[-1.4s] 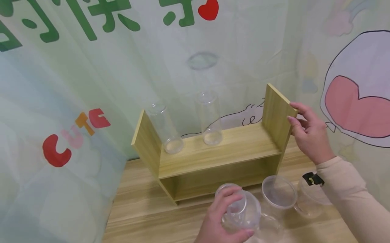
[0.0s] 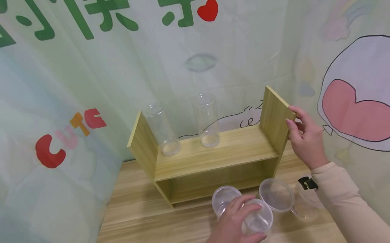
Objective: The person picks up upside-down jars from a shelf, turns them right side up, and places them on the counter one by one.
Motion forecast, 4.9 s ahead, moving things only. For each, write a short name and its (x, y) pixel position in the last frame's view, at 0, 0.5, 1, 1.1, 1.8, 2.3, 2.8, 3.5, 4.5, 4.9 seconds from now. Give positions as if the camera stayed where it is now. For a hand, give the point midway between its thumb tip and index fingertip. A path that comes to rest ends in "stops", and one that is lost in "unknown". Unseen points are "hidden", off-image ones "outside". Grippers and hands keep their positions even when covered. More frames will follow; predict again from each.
left hand: (255, 219) (258, 220) (260, 223) (260, 223) (261, 224) (261, 222) (260, 223) (259, 221) (225, 175) (209, 150)

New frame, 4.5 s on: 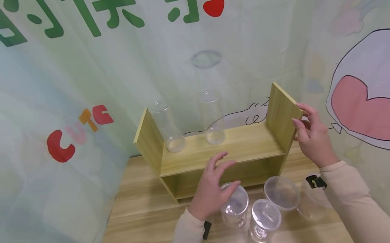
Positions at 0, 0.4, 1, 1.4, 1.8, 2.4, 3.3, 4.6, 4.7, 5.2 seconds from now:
tall slim clear jar with lid: (212, 117) (212, 117) (212, 117) (212, 117) (212, 117) (211, 120) (206, 126) (204, 146) (204, 147) (201, 154)
left hand: (230, 172) (214, 148) (205, 119) (205, 106) (206, 106) (206, 109) (195, 118) (179, 144) (178, 146) (173, 153)

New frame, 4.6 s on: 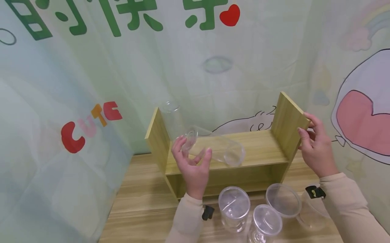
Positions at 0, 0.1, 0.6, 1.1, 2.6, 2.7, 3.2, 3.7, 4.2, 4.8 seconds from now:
tall slim clear jar with lid: (215, 146) (214, 148) (211, 155) (209, 158) (209, 167) (209, 167) (212, 167) (210, 173) (209, 184) (205, 192)
left hand: (191, 144) (189, 145) (184, 151) (180, 156) (176, 161) (176, 161) (175, 158) (159, 148) (145, 138) (145, 139)
right hand: (291, 121) (292, 121) (293, 121) (289, 138) (231, 170) (231, 171) (235, 171) (233, 174) (229, 181) (216, 186)

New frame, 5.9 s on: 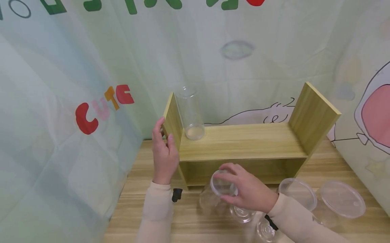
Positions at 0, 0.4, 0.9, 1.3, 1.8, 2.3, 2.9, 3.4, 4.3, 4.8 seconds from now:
tall slim clear jar with lid: (217, 192) (217, 192) (211, 192) (212, 195) (211, 196) stops
right hand: (210, 186) (207, 187) (199, 188) (198, 190) (196, 190) (195, 192) (195, 176) (197, 140) (185, 110) (178, 104)

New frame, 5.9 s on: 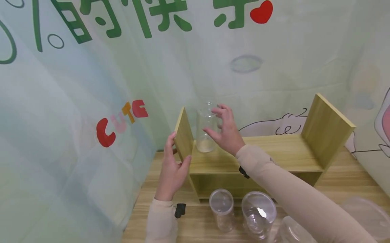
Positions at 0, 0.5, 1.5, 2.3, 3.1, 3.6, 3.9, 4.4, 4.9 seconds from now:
tall slim clear jar with lid: (207, 127) (214, 128) (231, 134) (242, 142) (246, 151) (244, 158) (247, 161) (253, 165) (257, 171)
left hand: (177, 144) (178, 143) (176, 143) (177, 142) (176, 142) (175, 144) (175, 150) (185, 165) (207, 178)
right hand: (201, 121) (211, 122) (238, 128) (253, 134) (259, 145) (262, 151) (265, 152) (275, 156) (281, 164)

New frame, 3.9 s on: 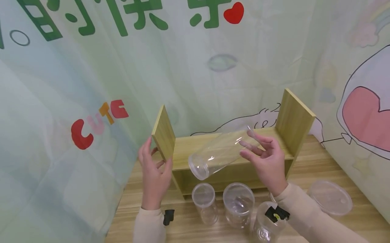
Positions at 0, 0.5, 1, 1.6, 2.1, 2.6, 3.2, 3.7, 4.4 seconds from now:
tall slim clear jar with lid: (224, 154) (229, 158) (233, 163) (237, 170) (237, 174) (236, 175) (232, 174) (227, 175) (221, 181)
left hand: (154, 147) (166, 163) (187, 173) (204, 184) (206, 181) (203, 181) (198, 180) (194, 181) (186, 185)
right hand: (240, 145) (249, 148) (254, 155) (258, 161) (257, 165) (257, 166) (281, 147) (301, 127) (300, 111)

